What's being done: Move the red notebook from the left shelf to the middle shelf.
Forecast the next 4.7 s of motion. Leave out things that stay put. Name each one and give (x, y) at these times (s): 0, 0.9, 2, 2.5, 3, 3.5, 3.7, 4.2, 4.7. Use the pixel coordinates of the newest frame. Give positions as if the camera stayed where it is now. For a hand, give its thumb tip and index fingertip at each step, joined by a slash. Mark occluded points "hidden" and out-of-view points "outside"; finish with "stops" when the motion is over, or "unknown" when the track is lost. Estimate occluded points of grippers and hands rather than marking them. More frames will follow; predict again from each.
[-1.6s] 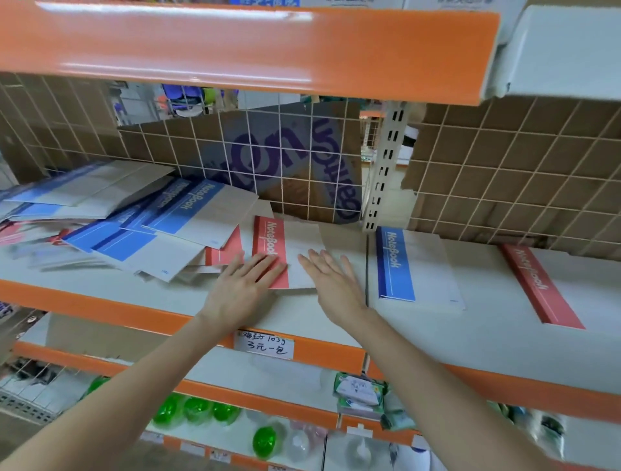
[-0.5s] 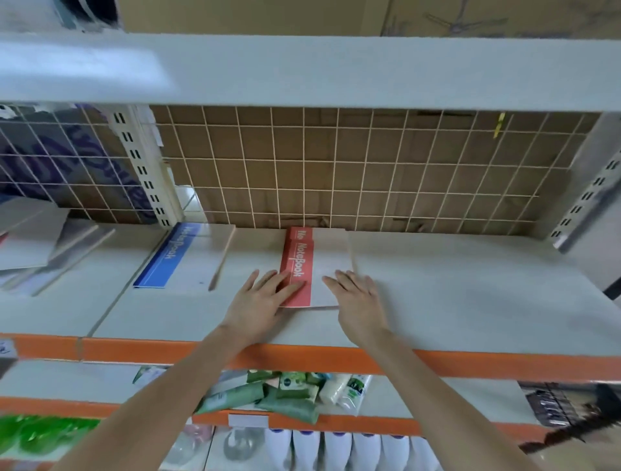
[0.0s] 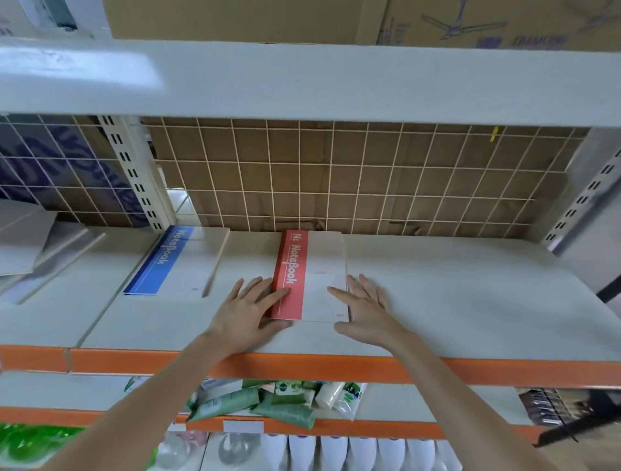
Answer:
red and white notebook: (310, 281) (315, 267) stops
red and white notebook: (21, 245) (21, 245) (21, 245) (21, 245) (21, 245) (21, 245) (21, 245) (39, 245) (43, 250)
left hand: (287, 322)/(287, 281) (281, 300)/(285, 278) (277, 298)/(278, 282) (276, 298)/(277, 283) (255, 285)/(245, 262) (48, 311)/(34, 289) outside outside outside
right hand: (338, 324)/(327, 284) (345, 301)/(346, 278) (347, 296)/(343, 275) (348, 296)/(343, 276) (332, 288)/(342, 260) (168, 292)/(180, 255) (86, 290)/(104, 253) (4, 281)/(21, 238) (45, 266)/(24, 237)

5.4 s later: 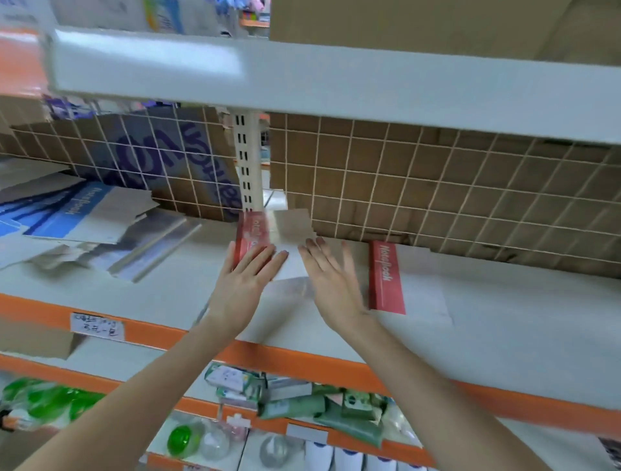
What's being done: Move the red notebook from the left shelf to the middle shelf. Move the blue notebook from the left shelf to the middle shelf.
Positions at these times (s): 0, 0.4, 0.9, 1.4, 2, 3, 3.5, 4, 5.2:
red and white notebook: (275, 244) (385, 279) (407, 288) (408, 284) (406, 280) (404, 280) (412, 280) stops
blue and white notebook: (92, 214) (92, 214) (92, 214) (92, 214) (92, 214) (92, 214) (92, 214) (92, 214) (119, 219)
left hand: (246, 278)/(272, 253) (364, 308)/(393, 292) (394, 322)/(379, 289) (383, 314)/(369, 285) (378, 307)/(371, 280) (374, 308)/(374, 291) (346, 302)/(354, 280) (216, 288)/(226, 264) (71, 247)/(81, 220)
right hand: (320, 273)/(304, 239) (446, 317)/(425, 280) (449, 328)/(438, 295) (443, 328)/(441, 296) (441, 318)/(440, 291) (440, 318)/(442, 293) (441, 318)/(447, 286) (327, 272)/(338, 238) (120, 248)/(103, 218)

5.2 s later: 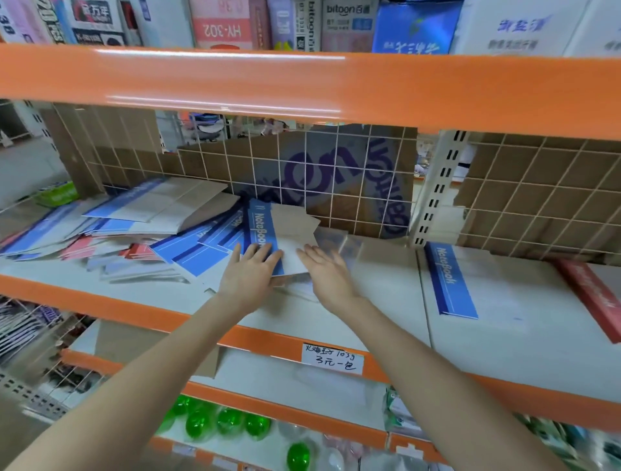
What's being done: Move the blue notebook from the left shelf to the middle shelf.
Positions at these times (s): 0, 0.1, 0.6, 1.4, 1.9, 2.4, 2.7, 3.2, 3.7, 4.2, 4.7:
blue and white notebook: (280, 238) (295, 242) (540, 282) (525, 290) (510, 285) (499, 283) (494, 283) (484, 283) (474, 283) stops
left hand: (277, 272)/(280, 243) (271, 275)/(289, 246) (422, 302)/(457, 265) (465, 318)/(456, 291) (456, 316)/(447, 298) (446, 312)/(443, 301) (442, 311)/(439, 303) (439, 307)/(438, 299) (425, 296)/(419, 273) (286, 275)/(271, 227) (274, 274)/(281, 246)
right hand: (318, 272)/(298, 241) (329, 274)/(306, 243) (511, 319)/(480, 287) (500, 328)/(494, 294) (514, 323)/(512, 297) (516, 321)/(515, 297) (518, 319)/(516, 296) (520, 322)/(515, 299) (504, 306)/(503, 278) (313, 276)/(320, 233) (323, 279)/(305, 244)

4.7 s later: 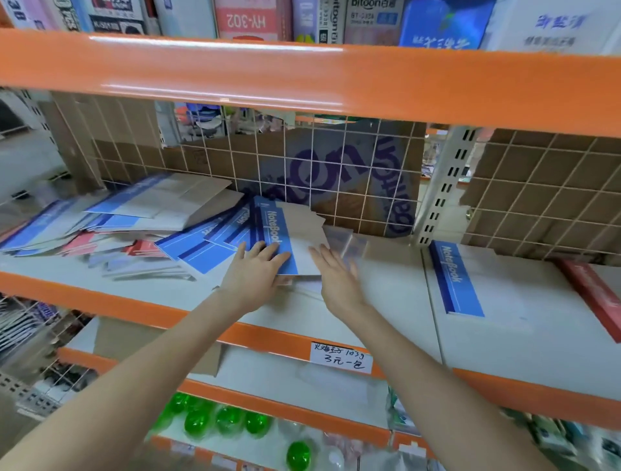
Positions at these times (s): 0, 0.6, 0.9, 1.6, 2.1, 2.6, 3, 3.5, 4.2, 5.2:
blue and white notebook: (293, 239) (452, 269) (496, 289) (487, 285) (483, 282) (483, 281) (480, 282) (480, 282) (480, 282) hidden
blue and white notebook: hidden (291, 232) (291, 232) (291, 232) (291, 232) (291, 232) (291, 232) (291, 232) (335, 238) (488, 287)
left hand: (282, 272)/(289, 243) (408, 298)/(448, 280) (452, 315)/(492, 298) (464, 317)/(453, 286) (463, 312)/(447, 284) (455, 308)/(443, 283) (383, 285)/(390, 255) (288, 272)/(270, 234) (312, 260)/(337, 231) (478, 319)/(461, 287)
right hand: (330, 277)/(312, 242) (501, 316)/(476, 272) (540, 330)/(512, 291) (501, 329)/(505, 292) (500, 323)/(504, 288) (498, 315)/(506, 287) (472, 295)/(482, 265) (324, 271)/(324, 227) (373, 267)/(356, 245) (504, 327)/(506, 295)

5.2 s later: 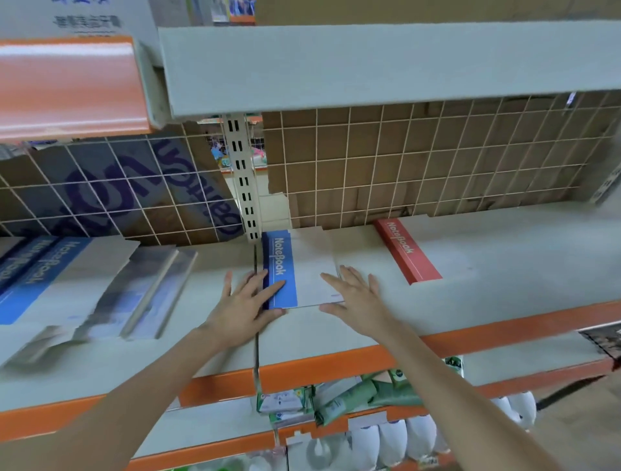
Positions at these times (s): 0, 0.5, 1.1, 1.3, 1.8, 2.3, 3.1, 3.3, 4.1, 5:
blue and white notebook: (55, 280) (55, 280) (55, 280) (55, 280) (55, 280) (67, 280) (290, 265) (300, 263) stops
left hand: (283, 308)/(281, 276) (282, 300)/(274, 272) (246, 286)/(240, 251) (149, 285)/(147, 249) (2, 336)/(2, 294) (40, 317)/(56, 277) (255, 291)/(283, 256) (275, 294)/(296, 261) (296, 302)/(281, 271) (284, 302)/(275, 271)
right hand: (320, 303)/(323, 270) (331, 290)/(332, 270) (305, 281)/(309, 253) (212, 289)/(218, 253) (70, 324)/(62, 281) (89, 309)/(66, 281) (327, 297)/(309, 281) (338, 292)/(317, 266) (321, 300)/(326, 267) (318, 301)/(324, 263)

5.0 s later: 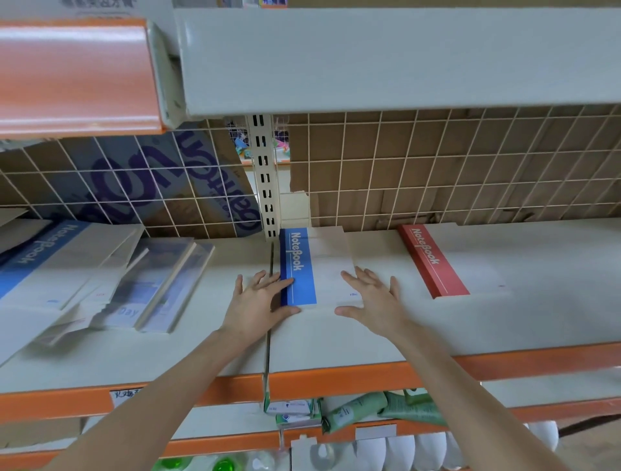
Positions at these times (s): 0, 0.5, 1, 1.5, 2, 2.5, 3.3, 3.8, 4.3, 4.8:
blue and white notebook: (58, 264) (58, 264) (58, 264) (66, 272) (84, 264) (235, 249) (320, 265) stops
left hand: (298, 306)/(291, 273) (174, 291)/(168, 255) outside (10, 313)/(16, 271) (39, 301)/(65, 263) (177, 307)/(216, 269) (298, 300)/(293, 271) (296, 301)/(290, 274) (188, 290)/(191, 261) outside
right hand: (334, 307)/(342, 267) (229, 300)/(241, 253) (34, 319)/(68, 267) (39, 313)/(76, 269) (100, 289)/(91, 275) (269, 307)/(245, 279) (348, 295)/(347, 273) (345, 298)/(343, 277) (253, 286)/(267, 247) outside/(24, 283)

